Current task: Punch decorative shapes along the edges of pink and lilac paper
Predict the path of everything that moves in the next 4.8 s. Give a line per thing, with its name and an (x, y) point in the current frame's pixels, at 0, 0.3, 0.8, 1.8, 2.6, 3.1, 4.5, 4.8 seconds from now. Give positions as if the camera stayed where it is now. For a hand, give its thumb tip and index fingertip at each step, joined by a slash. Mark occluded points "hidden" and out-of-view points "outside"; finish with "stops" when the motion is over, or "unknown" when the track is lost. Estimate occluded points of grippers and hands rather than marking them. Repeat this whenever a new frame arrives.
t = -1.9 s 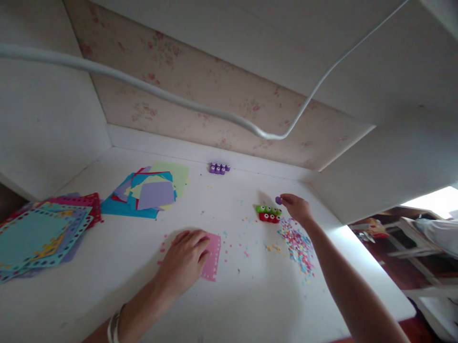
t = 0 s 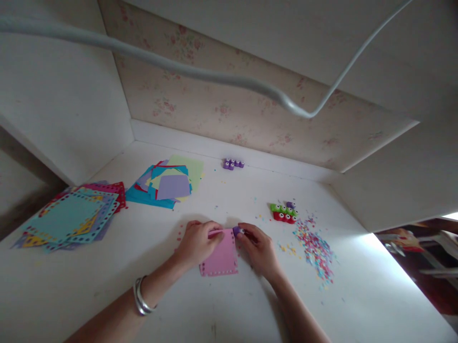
small purple craft punch: (238, 232) (238, 231) (233, 234) (223, 234) (224, 235) (239, 233) (287, 202) (284, 203)
left hand: (223, 233)/(224, 232) (222, 233)/(224, 233) (223, 232)/(224, 234) (227, 256)/(225, 244) (227, 256)/(225, 242) (222, 254)/(223, 243) (219, 240)/(223, 237) (220, 247)/(223, 240)
right hand: (240, 235)/(238, 227) (240, 234)/(239, 227) (237, 238)/(234, 232) (238, 241)/(230, 235) (235, 236)/(228, 235) (244, 236)/(241, 233) (292, 203)/(285, 200) (275, 187)/(267, 185)

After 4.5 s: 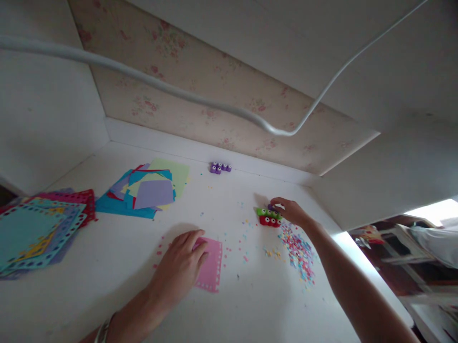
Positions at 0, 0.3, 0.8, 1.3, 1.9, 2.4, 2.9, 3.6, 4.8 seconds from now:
small purple craft punch: (218, 171) (218, 171) (219, 172) (227, 221) (228, 244) (226, 244) (223, 250) (221, 257) (216, 264)
left hand: (204, 251)/(209, 247) (205, 259)/(208, 251) (204, 254)/(206, 240) (197, 257)/(206, 245) (205, 248)/(210, 238) (204, 249)/(210, 239) (204, 247)/(210, 237) (210, 261)/(214, 256) (209, 259)/(214, 251)
right hand: (277, 207)/(270, 204) (261, 192)/(253, 189) (221, 174)/(217, 170) (231, 223)/(227, 216) (232, 249)/(228, 243) (231, 250)/(226, 243) (228, 255)/(222, 248) (230, 260)/(222, 254) (234, 268)/(221, 263)

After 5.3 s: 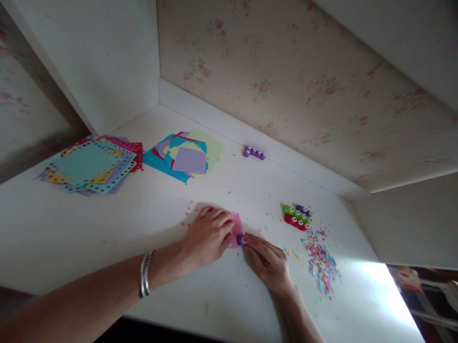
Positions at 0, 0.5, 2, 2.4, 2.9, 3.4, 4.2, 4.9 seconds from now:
pink paper square: (234, 231) (234, 230) (235, 229) (235, 229) (232, 229) (223, 222) (225, 230) (224, 234)
small purple craft punch: (242, 240) (242, 240) (315, 213) (302, 204) (299, 205) stops
small purple craft punch: (246, 152) (246, 152) (246, 152) (246, 152) (246, 152) (247, 160) (251, 230) (249, 230)
left hand: (231, 234)/(235, 231) (231, 234)/(235, 230) (230, 231)/(237, 227) (231, 232)/(238, 227) (228, 227)/(234, 216) (218, 218)/(228, 207) (229, 225)/(229, 217) (230, 230)/(230, 222)
right hand: (250, 249)/(245, 243) (251, 252)/(245, 245) (317, 220)/(317, 212) (304, 205)/(299, 201) (273, 175)/(267, 169) (248, 160)/(245, 157) (255, 236)/(253, 229) (253, 236)/(251, 230)

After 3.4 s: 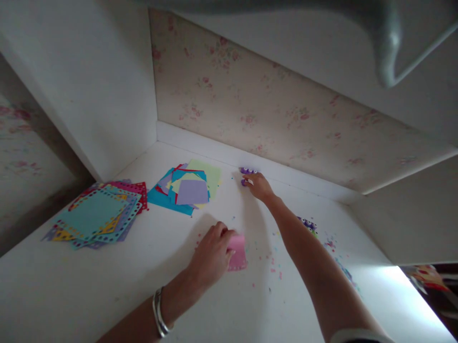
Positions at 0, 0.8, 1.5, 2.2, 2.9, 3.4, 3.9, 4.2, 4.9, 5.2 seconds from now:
pink paper square: (234, 252) (237, 261) (236, 265) (236, 264) (235, 270) (241, 266) (243, 264) stops
small purple craft punch: (245, 182) (263, 256) (261, 257) (259, 257) (258, 260) (255, 264) (253, 266) stops
left hand: (228, 248)/(236, 235) (241, 255)/(239, 246) (242, 261)/(241, 251) (242, 259)/(241, 252) (241, 258)/(242, 255) (242, 255)/(248, 246) (243, 262)/(249, 257) stops
right hand: (247, 182)/(243, 180) (268, 262)/(264, 255) (266, 263)/(263, 257) (264, 266)/(262, 260) (262, 269)/(260, 264) (267, 269)/(260, 264) (264, 273)/(256, 271) stops

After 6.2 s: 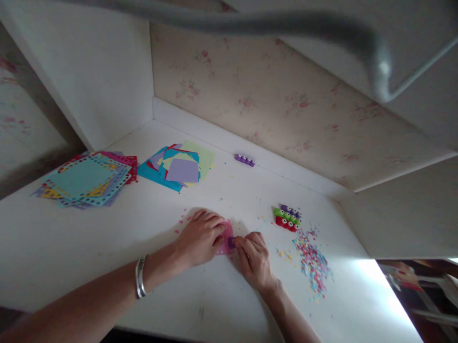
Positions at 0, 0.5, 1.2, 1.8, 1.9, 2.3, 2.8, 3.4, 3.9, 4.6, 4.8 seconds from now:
small purple craft punch: (233, 242) (251, 242) (287, 205) (279, 205) stops
small purple craft punch: (252, 163) (252, 163) (252, 163) (252, 163) (252, 163) (256, 169) (246, 211) (245, 230) (243, 231) (240, 236) (237, 238)
left hand: (223, 237)/(229, 233) (223, 237)/(229, 236) (224, 235)/(232, 230) (222, 232)/(226, 223) (221, 232)/(224, 219) (214, 231)/(219, 221) (222, 227)/(224, 229) (223, 230)/(218, 235) (223, 231)/(219, 235) (222, 232)/(221, 234) (222, 233)/(225, 229)
right hand: (240, 246)/(233, 246) (254, 247)/(252, 236) (292, 205)/(289, 200) (275, 185)/(270, 180) (266, 178)/(263, 170) (251, 167)/(252, 164) (249, 213)/(247, 206) (247, 238)/(245, 228) (245, 238)/(243, 228) (242, 241)/(239, 232) (238, 244)/(236, 234)

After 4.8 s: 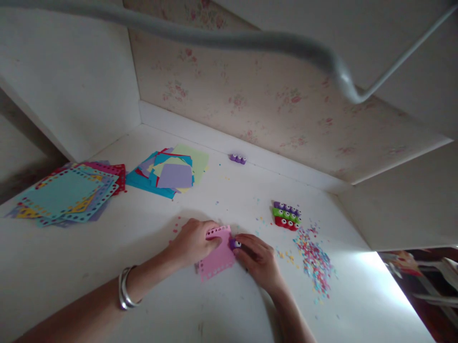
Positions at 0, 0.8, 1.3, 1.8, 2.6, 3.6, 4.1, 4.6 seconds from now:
pink paper square: (216, 252) (224, 245) stops
small purple craft punch: (235, 244) (231, 243) (230, 246) (230, 247) (258, 236) (295, 203) hidden hidden
small purple craft punch: (243, 161) (243, 161) (243, 161) (243, 161) (243, 161) (243, 161) (243, 161) (243, 180)
left hand: (218, 240)/(221, 235) (221, 249)/(228, 240) (220, 248)/(227, 238) (221, 248)/(228, 240) (220, 248)/(227, 239) (218, 245)/(228, 236) (219, 239)/(226, 231) (219, 240)/(223, 225)
right hand: (236, 250)/(233, 240) (242, 252)/(233, 247) (241, 254)/(232, 251) (241, 254)/(230, 248) (261, 240)/(257, 234) (297, 203)/(295, 200) (274, 183)/(270, 179) unknown

